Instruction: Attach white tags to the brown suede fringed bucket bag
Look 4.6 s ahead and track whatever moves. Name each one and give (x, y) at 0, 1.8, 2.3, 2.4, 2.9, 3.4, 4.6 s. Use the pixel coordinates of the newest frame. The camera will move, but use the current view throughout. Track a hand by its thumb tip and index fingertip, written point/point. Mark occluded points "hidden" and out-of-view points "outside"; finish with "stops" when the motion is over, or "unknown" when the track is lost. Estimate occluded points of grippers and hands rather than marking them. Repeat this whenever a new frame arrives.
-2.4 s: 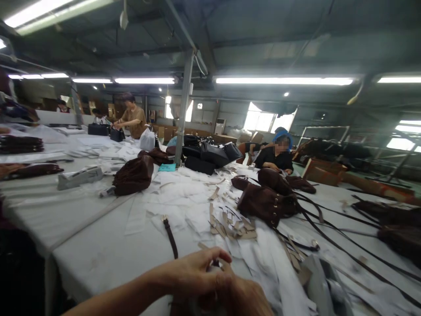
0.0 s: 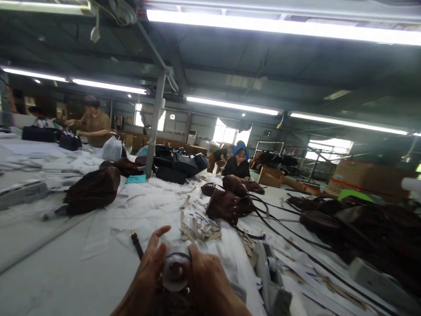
brown suede fringed bucket bag: (172, 303) (172, 303) (172, 303) (172, 303) (172, 303) outside (157, 287)
coiled strap in white wrapping: (176, 269) hidden hidden hidden (182, 265) (170, 261) (193, 293)

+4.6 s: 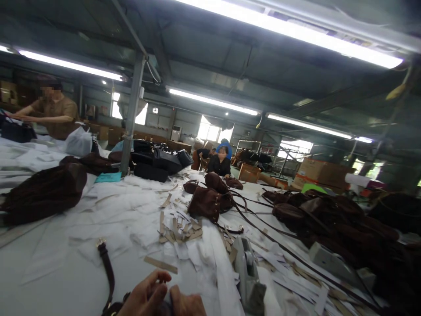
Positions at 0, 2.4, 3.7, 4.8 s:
coiled strap in white wrapping: (168, 303) outside outside outside
white and tan paper strip: (160, 264) (164, 241) outside outside
left hand: (166, 281)/(169, 281) outside outside outside
right hand: (156, 308)/(165, 297) (175, 248)/(175, 255) outside outside

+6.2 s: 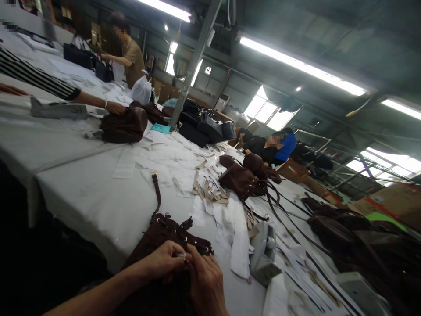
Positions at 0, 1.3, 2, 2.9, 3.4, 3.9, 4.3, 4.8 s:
coiled strap in white wrapping: (184, 257) (185, 267) (189, 271) (191, 268) (191, 270) (194, 265) (197, 268) (196, 258)
white and tan paper strip: (183, 255) (187, 260) (184, 265) (189, 270) (187, 271) (187, 265) (193, 269) (190, 260)
left hand: (188, 260)/(185, 266) (187, 258)/(184, 265) (185, 260)/(184, 268) (192, 273)/(190, 274) (190, 274)/(188, 275) (192, 256)/(186, 268) (198, 261)/(194, 274) (194, 257)/(191, 264)
right hand: (193, 264)/(189, 246) (210, 272)/(208, 251) (280, 258)/(276, 265) (196, 278)/(190, 290) (191, 275)/(184, 296) (188, 269)/(182, 282) (193, 272)/(188, 278) (199, 281)/(203, 266)

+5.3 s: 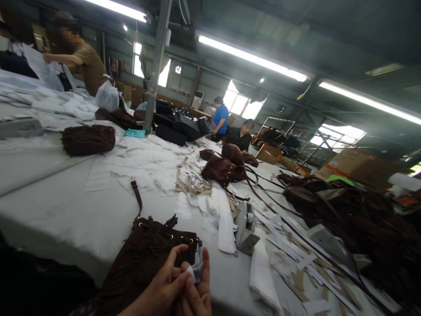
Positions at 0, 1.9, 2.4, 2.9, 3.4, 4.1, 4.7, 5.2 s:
coiled strap in white wrapping: (195, 266) (209, 232) stops
white foam wrapping sheet: (262, 272) (262, 272) (262, 272) (262, 270) (260, 270) (217, 241) (187, 239) (197, 240)
right hand: (191, 276)/(207, 255) (216, 249)/(216, 242) (275, 280)/(267, 284) (270, 286)/(272, 292) (272, 293)/(274, 298) (214, 235)/(209, 238) (186, 230)/(181, 236) (197, 230)/(193, 235)

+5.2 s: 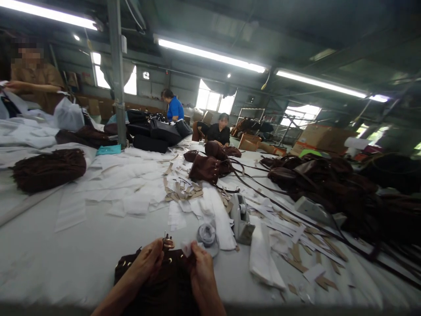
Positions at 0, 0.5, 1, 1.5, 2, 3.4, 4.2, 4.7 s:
white foam wrapping sheet: (194, 249) (195, 246) (187, 248) (189, 242) (186, 240) (168, 208) (147, 226) (150, 228)
left hand: (164, 237)/(172, 245) (179, 251)/(179, 258) (180, 251)/(177, 262) (170, 253)/(173, 238) (168, 252)/(169, 240) (157, 230)/(157, 239) (142, 234)/(144, 233) (146, 238)/(150, 236)
right hand: (192, 238)/(189, 245) (196, 237)/(191, 242) (190, 242)/(183, 253) (187, 242)/(181, 256) (185, 240)/(178, 254) (159, 226)/(153, 233) (148, 234)/(142, 245) (150, 234)/(149, 238)

